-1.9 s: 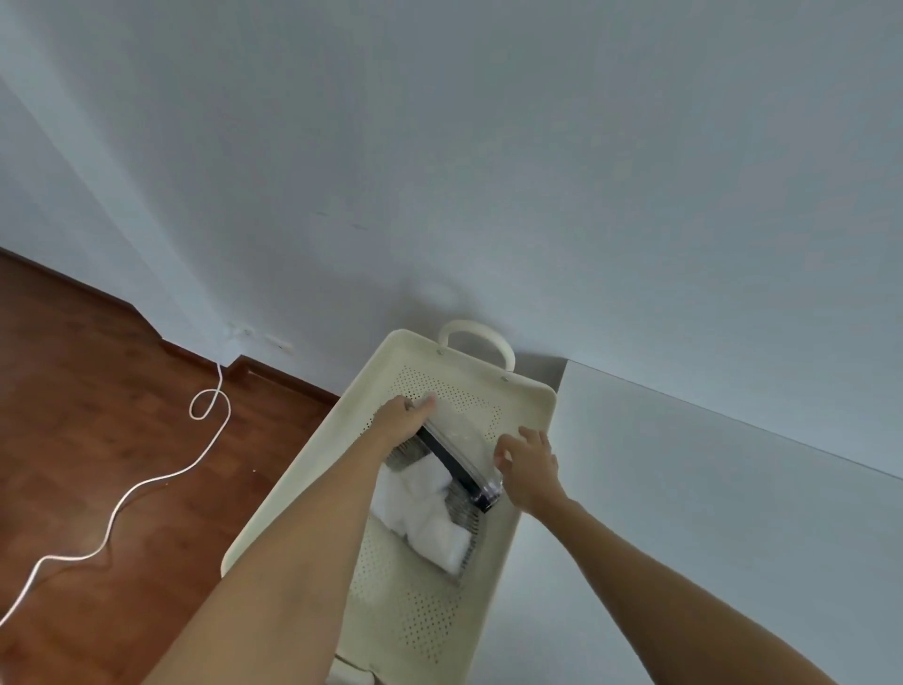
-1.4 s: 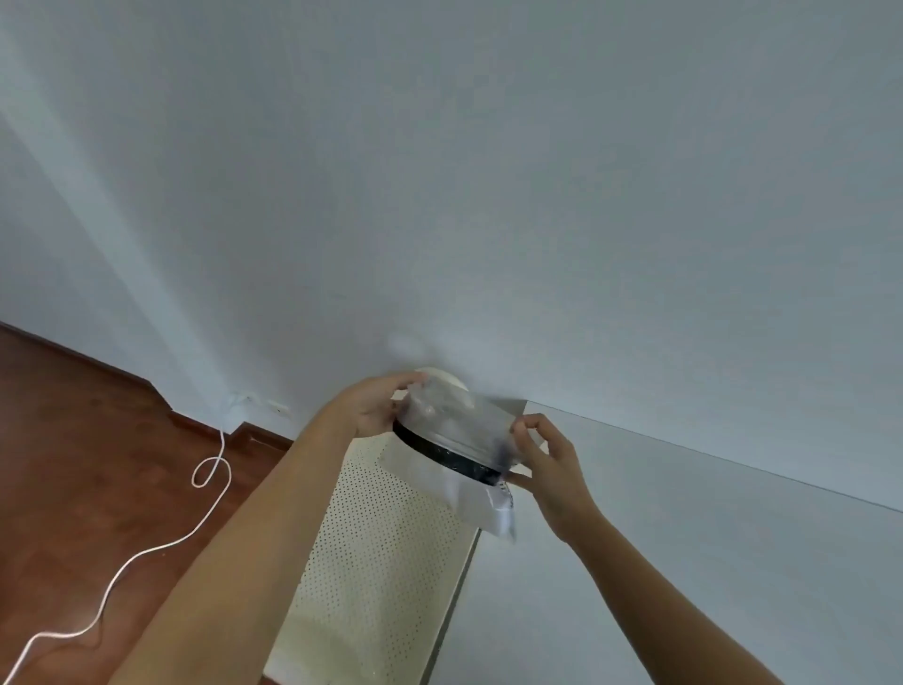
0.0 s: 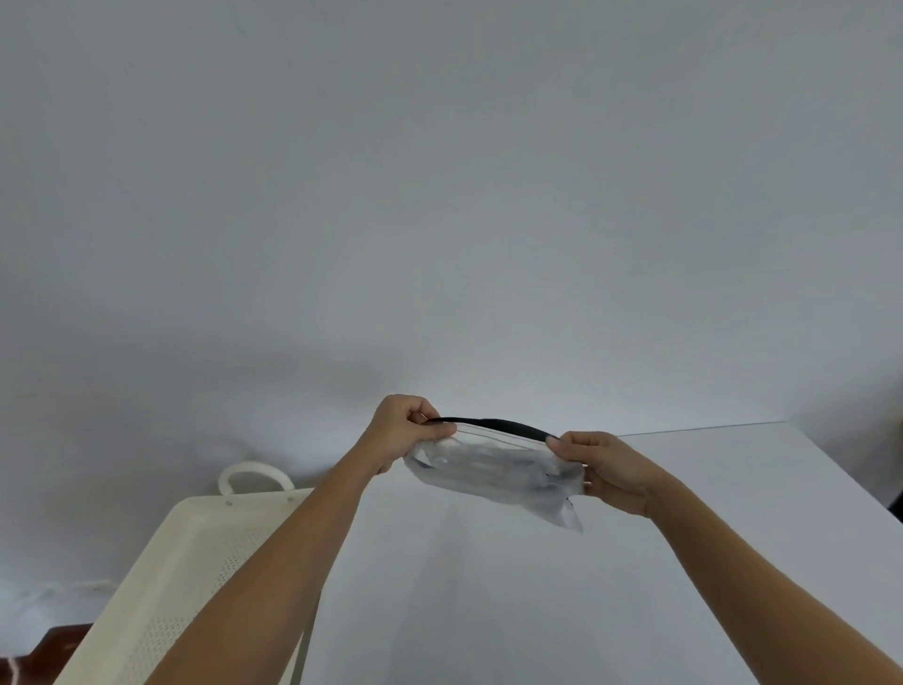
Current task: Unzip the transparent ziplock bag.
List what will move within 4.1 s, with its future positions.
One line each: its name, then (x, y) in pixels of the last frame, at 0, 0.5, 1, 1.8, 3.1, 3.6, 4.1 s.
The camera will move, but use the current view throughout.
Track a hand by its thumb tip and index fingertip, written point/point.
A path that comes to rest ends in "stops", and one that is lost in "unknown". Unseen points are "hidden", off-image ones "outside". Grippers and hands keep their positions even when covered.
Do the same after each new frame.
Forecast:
transparent ziplock bag with black zip and white pads inside: (497, 466) (446, 457) (438, 454) (452, 445) (491, 446) (481, 438) (476, 433)
left hand: (453, 433)/(440, 431) (431, 422)/(436, 434) (451, 406)/(450, 413) (467, 390)/(465, 391) (452, 363)/(451, 372) (468, 388)/(460, 396) (457, 382)/(456, 389)
right hand: (545, 444)/(565, 462) (516, 421)/(517, 428) (490, 430)/(503, 434) (483, 384)/(494, 392) (506, 384)/(527, 410) (508, 394)/(518, 402) (523, 386)/(534, 405)

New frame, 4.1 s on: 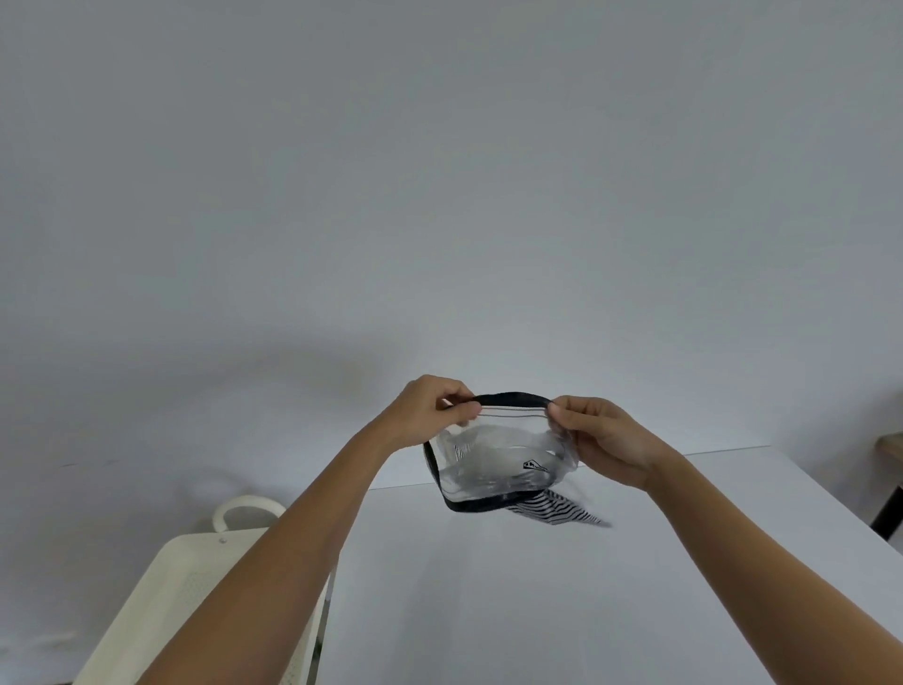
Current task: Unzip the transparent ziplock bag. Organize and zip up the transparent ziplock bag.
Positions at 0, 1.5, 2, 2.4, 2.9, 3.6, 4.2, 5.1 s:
transparent ziplock bag with black zip and white pads inside: (505, 458) (513, 476) (521, 479) (525, 480) (567, 472) (568, 441) (525, 411) (501, 438)
left hand: (478, 409)/(476, 415) (496, 399)/(495, 403) (511, 399)/(498, 404) (513, 403)/(508, 410) (495, 406)/(480, 393) (458, 462)/(457, 476) (482, 372)/(494, 374) (498, 340)/(494, 322)
right hand: (546, 412)/(557, 430) (536, 409)/(555, 414) (559, 389)/(565, 398) (546, 355)/(552, 409) (561, 378)/(560, 391) (599, 321)/(592, 332) (596, 304)/(588, 321) (559, 408)/(574, 434)

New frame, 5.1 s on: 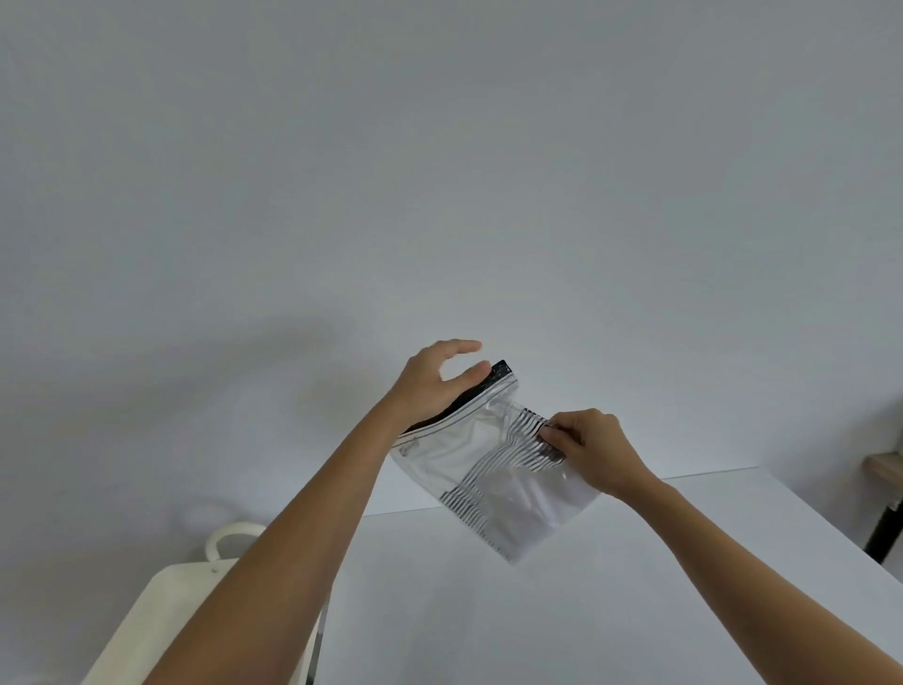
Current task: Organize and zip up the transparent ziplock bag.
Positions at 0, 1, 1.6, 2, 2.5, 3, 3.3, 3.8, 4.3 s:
transparent ziplock bag with black zip and white pads inside: (491, 459) (525, 464) (516, 449) (514, 445) (524, 447) (540, 460) (536, 460) (548, 471) (568, 485)
left hand: (487, 364)/(483, 347) (545, 391)/(534, 388) (439, 394)/(436, 392) (438, 373)/(434, 377) (463, 386)/(457, 391) (478, 386)/(474, 395) (492, 392)/(481, 400) (519, 405)/(503, 410) (541, 421)/(527, 431)
right hand: (546, 429)/(561, 454) (541, 406)/(532, 409) (591, 387)/(589, 390) (602, 383)/(602, 386) (596, 381)/(595, 383) (602, 383)/(604, 392) (595, 396)/(596, 399) (603, 395)/(603, 402) (609, 407)/(605, 414)

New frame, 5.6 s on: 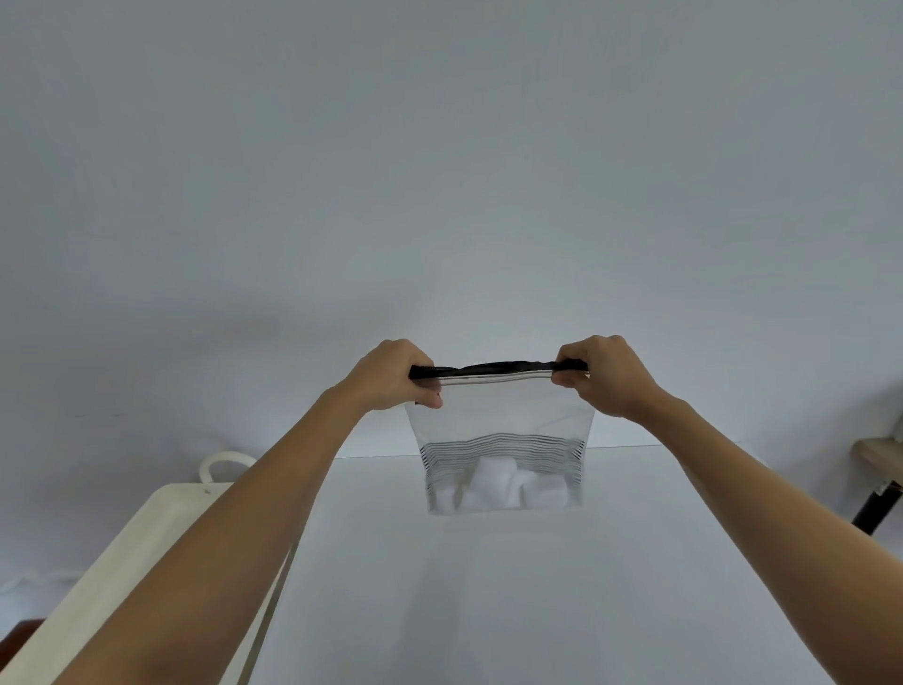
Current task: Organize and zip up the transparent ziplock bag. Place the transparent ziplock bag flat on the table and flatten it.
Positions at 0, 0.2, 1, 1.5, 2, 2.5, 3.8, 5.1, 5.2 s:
transparent ziplock bag with black zip and white pads inside: (502, 438) (481, 424) (457, 535) (432, 608) stops
left hand: (442, 405)/(434, 396) (416, 382)/(412, 363) (393, 531)/(402, 539) (370, 607)/(363, 613) (418, 593)/(399, 561) (420, 597)/(401, 563) (416, 596)/(398, 559) (393, 581)/(391, 551) (378, 591)/(379, 559)
right hand: (558, 374)/(557, 381) (548, 380)/(552, 388) (500, 525)/(496, 528) (475, 586)/(489, 574) (449, 594)/(470, 558) (453, 595)/(470, 561) (458, 590)/(471, 558) (458, 583)/(472, 549) (486, 593)/(502, 560)

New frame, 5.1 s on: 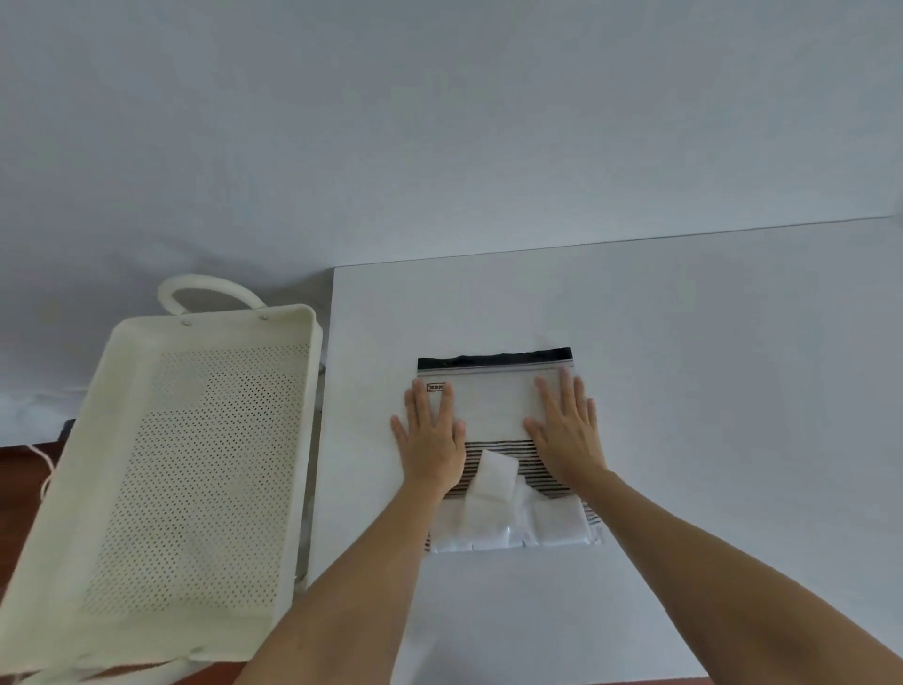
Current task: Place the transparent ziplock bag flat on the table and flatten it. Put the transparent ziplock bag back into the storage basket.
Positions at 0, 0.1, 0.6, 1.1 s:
transparent ziplock bag with black zip and white pads inside: (501, 449) (506, 450) (498, 451) (350, 398)
left hand: (454, 418)/(444, 384) (439, 432)/(432, 396) (428, 470)/(430, 443) (256, 447)/(258, 394)
right hand: (531, 416)/(544, 377) (566, 426)/(582, 389) (579, 432)/(575, 440) (441, 366)/(437, 372)

